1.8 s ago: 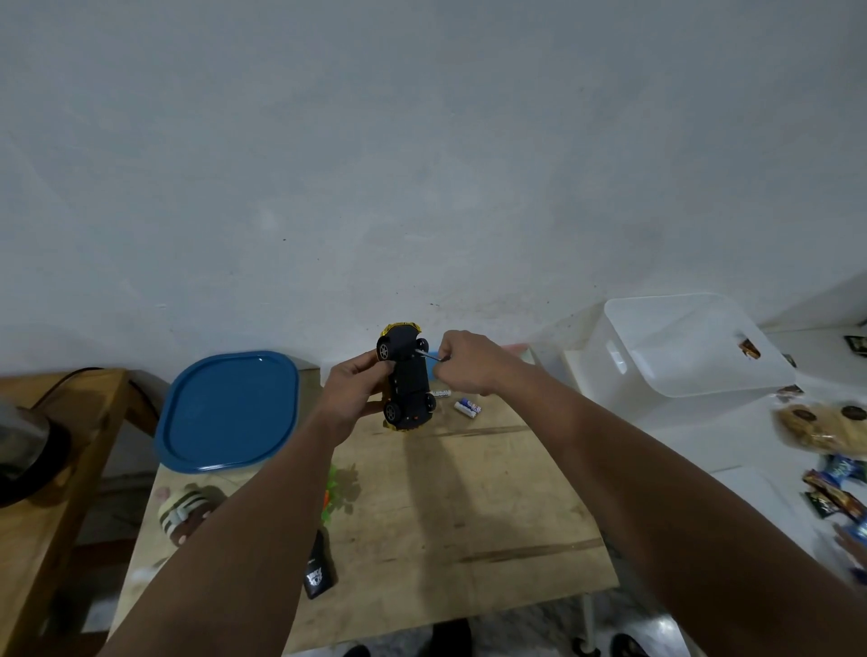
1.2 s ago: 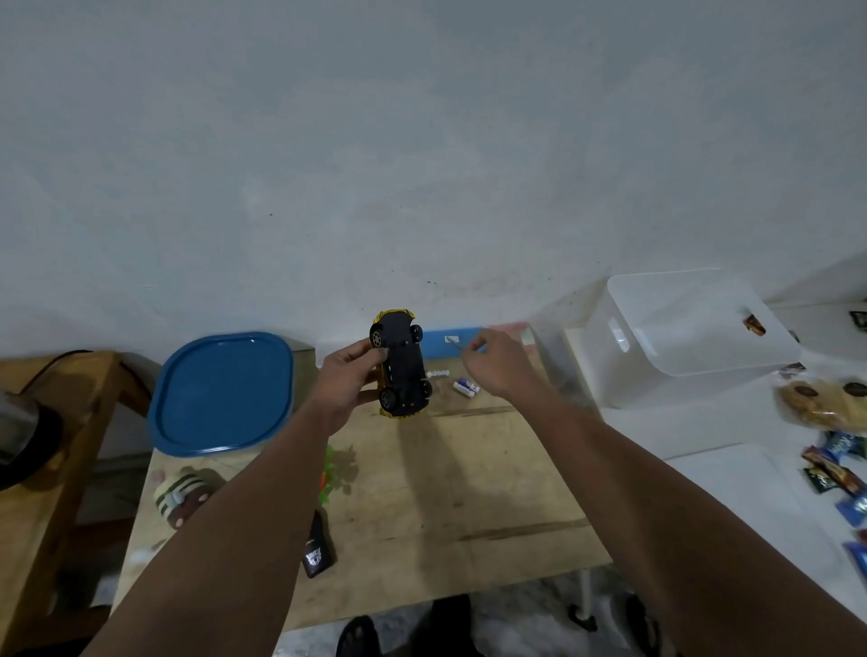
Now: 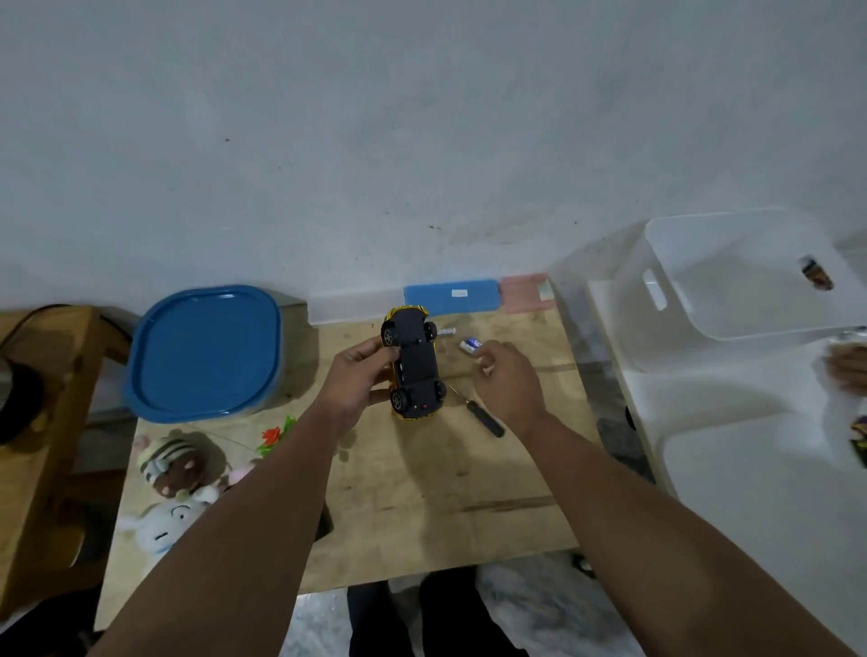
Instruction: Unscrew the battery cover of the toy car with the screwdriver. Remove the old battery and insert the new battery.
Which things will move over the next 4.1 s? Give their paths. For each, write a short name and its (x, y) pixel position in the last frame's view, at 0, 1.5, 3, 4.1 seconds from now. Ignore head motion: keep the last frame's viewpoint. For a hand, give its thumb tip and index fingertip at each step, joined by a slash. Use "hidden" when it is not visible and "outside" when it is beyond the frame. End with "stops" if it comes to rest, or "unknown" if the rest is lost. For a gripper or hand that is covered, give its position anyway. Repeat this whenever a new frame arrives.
yellow and black toy car: (413, 363) (399, 349) (402, 377) (401, 357)
black battery cover: (415, 363) (402, 345) (453, 414) (454, 436)
blue and white battery: hidden hidden (404, 368) (404, 348)
blue and white battery: hidden hidden (405, 378) (404, 361)
blue and white battery: hidden hidden (406, 390) (408, 372)
left hand: (399, 353)/(409, 340) (387, 335)/(400, 323) (391, 366)/(401, 357) (391, 350)/(400, 332)
right hand: (477, 369)/(474, 358) (418, 350)/(420, 334) (471, 408)/(461, 398) (421, 355)/(416, 347)

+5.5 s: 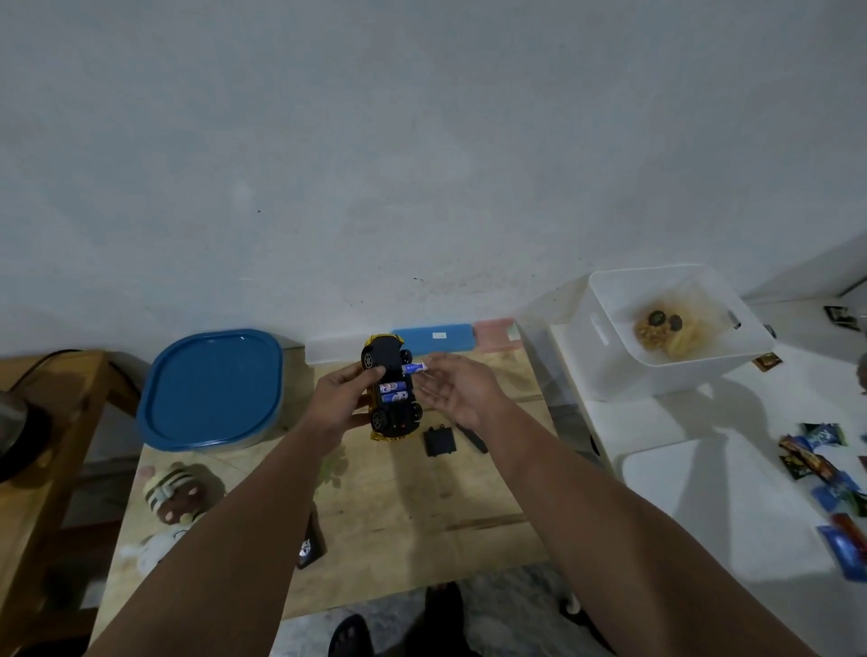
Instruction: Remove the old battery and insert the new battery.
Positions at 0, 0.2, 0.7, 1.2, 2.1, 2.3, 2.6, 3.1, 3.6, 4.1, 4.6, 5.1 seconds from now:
yellow and black toy car: (390, 387) (386, 389) (386, 399) (384, 415) (389, 415) (391, 417) (393, 423) (399, 406) (390, 385) (387, 377) (398, 379) (398, 380)
blue and white battery: (393, 387) (388, 389) (384, 394) (384, 403) (401, 396) (402, 395) (415, 396) (415, 371) hidden hidden hidden hidden
blue and white battery: (394, 397) (389, 399) (386, 403) (384, 411) hidden hidden hidden (403, 409) (392, 390) (394, 388) (403, 392) (408, 388)
left hand: (381, 372)/(386, 365) (377, 374)/(382, 367) (382, 371)/(390, 385) (374, 395)/(384, 408) (394, 418)/(412, 404) (398, 419)/(418, 406) (397, 423)/(421, 404) (398, 413)/(416, 388) (384, 366)/(382, 372) (383, 386)/(375, 378) (396, 388)/(391, 370) (396, 386)/(390, 374)
right hand: (424, 368)/(427, 360) (421, 371)/(420, 363) (398, 384)/(388, 388) (394, 406)/(381, 396) (407, 403)/(403, 388) (402, 402)/(408, 388) (405, 403)/(413, 387) (420, 356)/(424, 369) (425, 386)/(423, 385) (408, 381)/(404, 383) (415, 376)/(420, 390) (413, 379)/(420, 386)

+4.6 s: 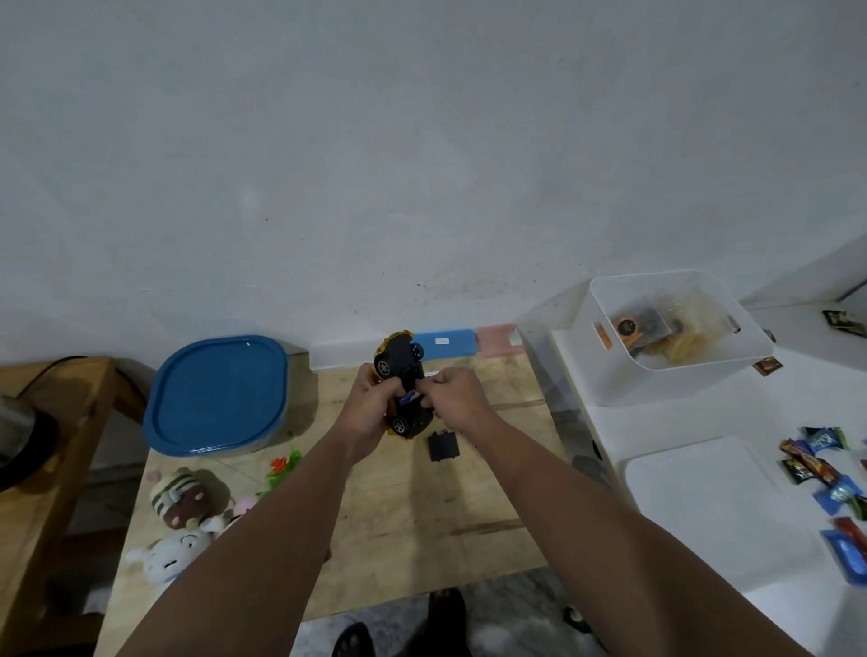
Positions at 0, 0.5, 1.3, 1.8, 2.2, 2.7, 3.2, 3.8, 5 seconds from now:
yellow and black toy car: (404, 383) (403, 385) (394, 401) (406, 428) (408, 430) (404, 435) (415, 448) stops
blue and white battery: (408, 397) (413, 393) (454, 391) (446, 416) hidden hidden hidden hidden hidden
left hand: (401, 392)/(396, 375) (401, 391)/(395, 378) (387, 395)/(383, 394) (397, 418)/(390, 426) (401, 420)/(384, 418) (400, 427)/(385, 427) (455, 370)/(442, 352) (488, 346)/(482, 332) (505, 341)/(489, 332)
right hand: (420, 381)/(425, 394) (417, 384)/(425, 391) (450, 384)/(447, 386) (446, 413)/(438, 409) (436, 420)/(435, 413) (438, 414)/(442, 412) (491, 376)/(488, 377) (505, 343)/(506, 335) (502, 347)/(510, 327)

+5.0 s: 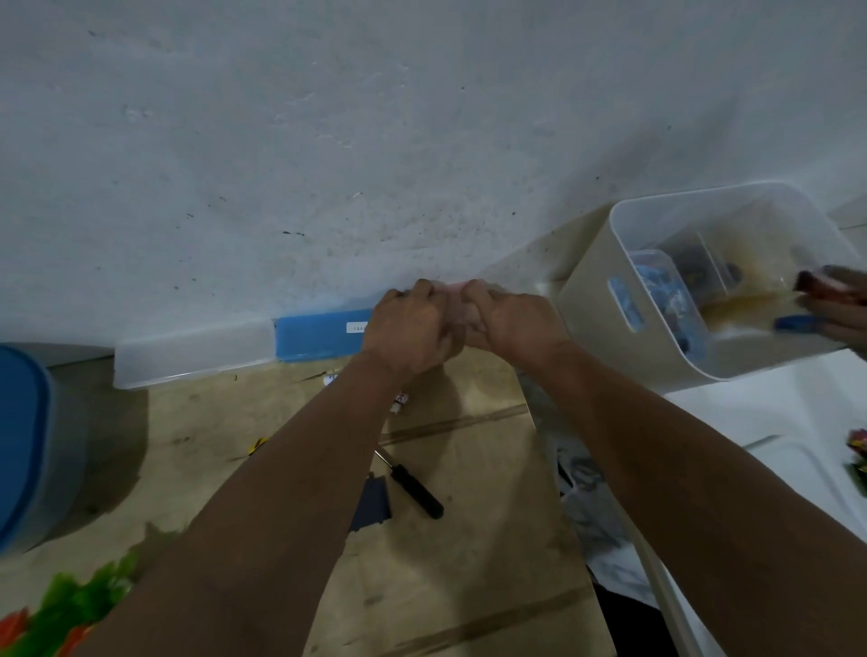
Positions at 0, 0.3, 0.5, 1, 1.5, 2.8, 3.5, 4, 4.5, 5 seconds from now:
yellow and black toy car: (257, 446) (257, 446) (257, 446) (257, 446) (257, 446) (257, 446) (257, 446) (293, 505) (297, 497) (285, 465)
left hand: (463, 324)/(439, 302) (442, 310)/(432, 304) (428, 293)/(429, 287) (428, 286)/(433, 289) (439, 308)/(435, 291) (444, 326)/(434, 302) (310, 362)/(296, 328) (311, 519)/(248, 484) (302, 496)/(266, 484) (280, 462)/(258, 456)
right hand: (459, 327)/(472, 293) (470, 310)/(491, 301) (464, 324)/(463, 313) (455, 326)/(439, 315) (477, 309)/(477, 282) (474, 340)/(470, 336) (440, 354)/(422, 322) (382, 415)/(375, 402) (377, 402)/(379, 381) (383, 407)/(373, 385)

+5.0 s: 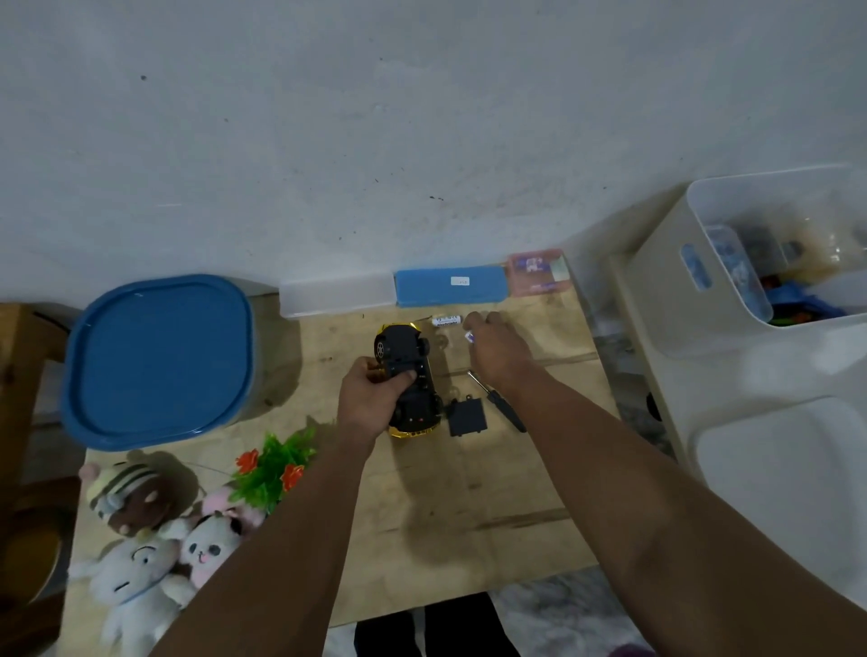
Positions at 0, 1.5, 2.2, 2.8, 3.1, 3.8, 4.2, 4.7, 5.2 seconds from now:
yellow and black toy car: (408, 381) (389, 380) (372, 362) (366, 329) (380, 366) (398, 351) (397, 342) (385, 328) (379, 334)
blue and white battery: hidden (513, 316) (377, 322) (374, 294) (381, 338) (394, 338) (392, 323) (383, 294) (372, 296)
blue and white battery: (469, 337) (469, 337) (469, 337) hidden hidden (475, 339) (481, 300) (438, 280) (406, 304)
left hand: (411, 373)/(393, 369) (367, 325)/(392, 344) (323, 302)/(384, 294) (330, 276)/(390, 271) (352, 319)/(398, 322) (369, 320)/(401, 325) (364, 303)/(403, 309) (336, 269)/(391, 279) (336, 270)/(388, 278)
right hand: (479, 345)/(470, 328) (509, 317)/(507, 324) (368, 330)/(382, 315) (374, 301)/(389, 279) (409, 354)/(398, 329) (481, 347)/(474, 338) (484, 301)/(474, 283) (439, 282)/(422, 263) (401, 320)/(395, 302)

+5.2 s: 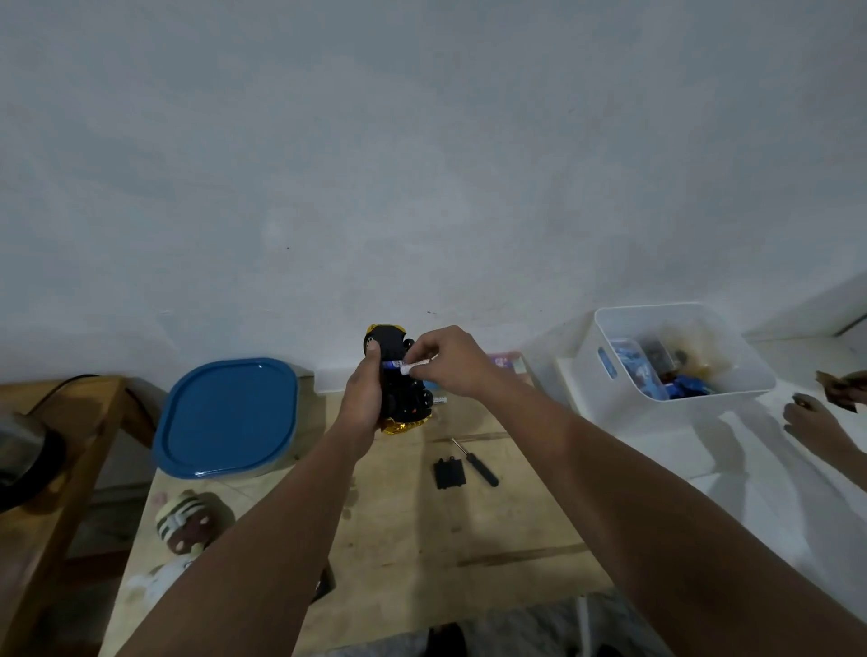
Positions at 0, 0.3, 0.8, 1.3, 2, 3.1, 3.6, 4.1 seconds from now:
yellow and black toy car: (398, 379) (402, 381) (400, 374) (400, 369) (382, 389) (379, 408) (381, 380) (378, 380)
blue and white battery: (392, 364) (393, 362) (395, 359) (397, 356) (384, 376) (379, 396) (380, 366) (375, 364)
blue and white battery: (413, 366) (402, 355) (401, 359) (400, 363) (387, 380) (381, 402) (382, 375) (373, 373)
blue and white battery: (440, 400) (440, 400) (440, 400) (440, 400) (440, 400) (453, 393) (426, 331) (388, 373)
left hand: (376, 344)/(402, 353) (383, 339)/(409, 358) (378, 334)/(409, 348) (378, 336)/(401, 346) (381, 372)/(379, 371) (370, 382)/(378, 389) (363, 348)/(385, 355) (355, 347)/(381, 354)
right hand: (410, 373)/(408, 363) (400, 367)/(405, 342) (396, 360)/(388, 350) (411, 366)/(410, 364) (456, 393)/(446, 396) (446, 397)/(445, 399) (420, 334)/(424, 350) (387, 362)/(396, 350)

